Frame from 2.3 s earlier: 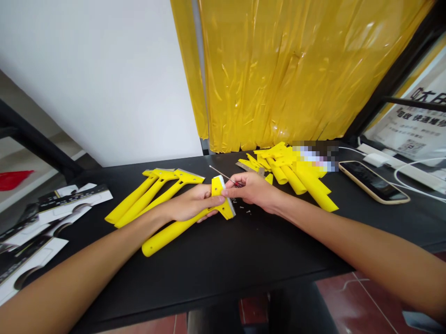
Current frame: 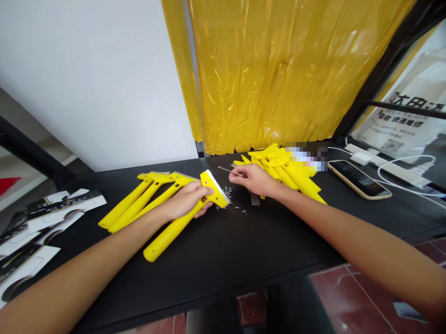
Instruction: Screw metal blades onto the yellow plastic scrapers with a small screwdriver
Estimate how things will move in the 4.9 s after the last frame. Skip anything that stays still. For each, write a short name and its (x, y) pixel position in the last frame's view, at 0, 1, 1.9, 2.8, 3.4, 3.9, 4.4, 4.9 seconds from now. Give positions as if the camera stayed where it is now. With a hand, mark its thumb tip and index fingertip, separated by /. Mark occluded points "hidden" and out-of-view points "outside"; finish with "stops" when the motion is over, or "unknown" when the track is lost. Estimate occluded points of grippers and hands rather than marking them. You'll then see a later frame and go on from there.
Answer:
yellow plastic scraper with blade: (190, 214) (192, 213) (202, 183) (182, 183) (188, 202) (202, 217) stops
small screwdriver: (233, 172) (220, 185) (232, 172) (236, 169) (233, 166) (229, 177) (228, 178) (226, 183)
left hand: (214, 190)/(209, 201) (214, 188)/(209, 201) (209, 190)/(213, 180) (202, 177)/(196, 177) (207, 180)/(198, 179) (223, 194)/(218, 194) (224, 195)/(219, 195) (223, 194)/(222, 194)
right hand: (230, 181)/(230, 183) (216, 195)/(218, 189) (221, 191)/(232, 186) (230, 182)/(230, 182) (230, 181)/(230, 180) (222, 188)/(220, 189) (224, 187)/(221, 188) (226, 188)/(223, 188)

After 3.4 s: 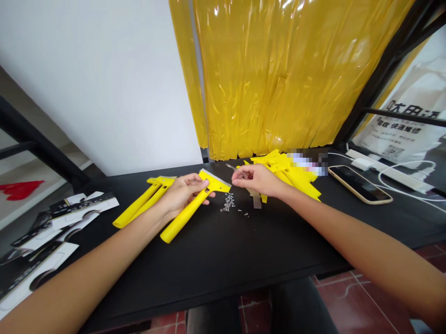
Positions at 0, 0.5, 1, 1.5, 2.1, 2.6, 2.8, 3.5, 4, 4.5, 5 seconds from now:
yellow plastic scraper with blade: (194, 204) (207, 218) (207, 217) (206, 218) (204, 215) (203, 215) (204, 215) (207, 219) (206, 219) (206, 218) (203, 214)
small screwdriver: (236, 171) (232, 181) (231, 182) (230, 187) (235, 185) (241, 218) (239, 216) (232, 179) (230, 180) (228, 176) (229, 169)
left hand: (211, 184)/(204, 183) (226, 197)/(222, 197) (227, 198)/(223, 198) (227, 197)/(226, 197) (224, 192)/(219, 194) (225, 193)/(218, 194) (225, 192)/(218, 194) (229, 197)/(224, 198) (228, 197)/(223, 197) (228, 196)/(222, 196) (221, 190)/(218, 194)
right hand: (233, 185)/(233, 184) (226, 191)/(224, 192) (227, 191)/(225, 191) (230, 191)/(227, 191) (234, 193)/(232, 191) (248, 228)/(245, 230) (246, 219)/(248, 224) (226, 192)/(226, 193) (224, 191)/(224, 190) (223, 188)/(225, 184) (242, 171)/(235, 161)

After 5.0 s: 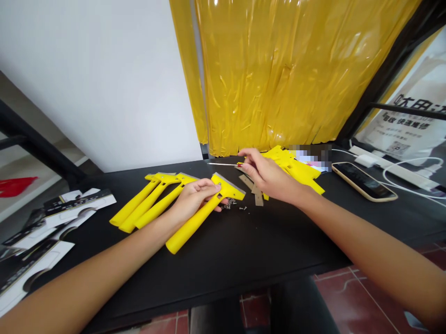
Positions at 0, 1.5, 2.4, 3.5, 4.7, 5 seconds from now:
yellow plastic scraper with blade: (203, 212) (202, 208) (198, 195) (189, 197) stops
small screwdriver: (230, 165) (232, 175) (234, 171) (232, 173) (226, 177) (229, 174)
left hand: (222, 187)/(219, 191) (218, 181)/(212, 184) (214, 168)/(209, 170) (207, 175)/(208, 173) (203, 173)/(201, 163) (202, 172)/(202, 166)
right hand: (244, 167)/(237, 157) (238, 175)/(247, 175) (238, 171)/(244, 179) (234, 175)/(237, 174) (233, 176)/(231, 189) (233, 177)/(236, 178)

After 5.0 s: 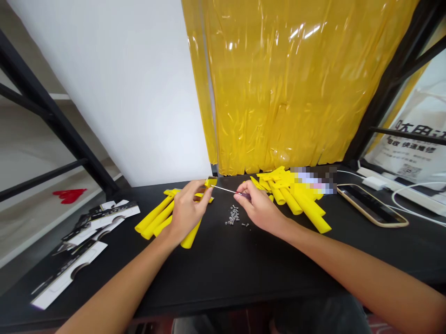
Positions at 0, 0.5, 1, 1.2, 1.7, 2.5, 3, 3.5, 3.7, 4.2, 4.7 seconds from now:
yellow plastic scraper with blade: (198, 213) (201, 215) (201, 214) (201, 215) (193, 199) (195, 210) (194, 209) (194, 208) (200, 216) (206, 239) (206, 240)
small screwdriver: (233, 192) (234, 192) (232, 194) (232, 196) (236, 196) (235, 217) (237, 219) (232, 201) (233, 193) (228, 204) (230, 206)
left hand: (211, 190)/(211, 185) (214, 191)/(212, 188) (212, 192)/(209, 188) (212, 192)/(210, 187) (208, 187)/(207, 181) (213, 198)/(215, 190) (212, 194)/(211, 179) (215, 192)/(209, 206) (223, 196)/(217, 209) (238, 210)/(227, 228) (239, 213)/(234, 224)
right hand: (236, 195)/(239, 196) (236, 195)/(240, 200) (234, 192)/(244, 206) (235, 194)/(246, 206) (240, 203)/(243, 206) (239, 218)/(236, 219) (241, 219)/(237, 219) (234, 204)/(234, 204) (233, 200)/(231, 200) (231, 206)/(229, 206) (231, 208)/(230, 209)

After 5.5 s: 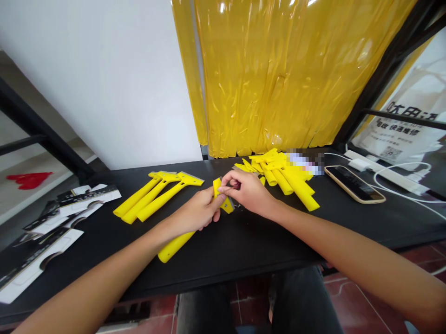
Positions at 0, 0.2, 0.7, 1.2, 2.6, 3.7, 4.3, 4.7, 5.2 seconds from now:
yellow plastic scraper with blade: (195, 224) (196, 223) (206, 199) (192, 189) (194, 210) (191, 205) (194, 209) stops
small screwdriver: (231, 185) (231, 172) (240, 164) (238, 175) (226, 180) (228, 161) (235, 170) stops
left hand: (230, 195)/(225, 203) (231, 197)/(227, 203) (215, 202)/(223, 176) (208, 183)/(210, 179) (218, 184)/(215, 193) (210, 181)/(207, 186) (215, 185)/(213, 191) (215, 185)/(213, 193) (216, 187)/(213, 195)
right hand: (220, 190)/(224, 187) (219, 191)/(223, 182) (223, 181)/(236, 182) (233, 177)/(231, 183) (220, 183)/(221, 183) (236, 164)/(235, 156) (237, 164)/(238, 169) (233, 168)/(237, 174) (233, 172)/(233, 170)

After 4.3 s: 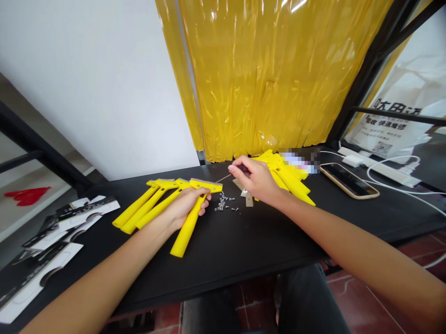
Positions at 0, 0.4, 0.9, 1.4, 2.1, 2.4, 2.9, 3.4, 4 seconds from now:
right hand: (231, 168)/(233, 173) (229, 173)/(233, 178) (229, 176)/(229, 175) (230, 177)/(232, 176) (230, 182)/(231, 176) (229, 184)/(234, 177) (228, 183)/(235, 178) (227, 182)/(231, 177) (226, 183)/(225, 179)

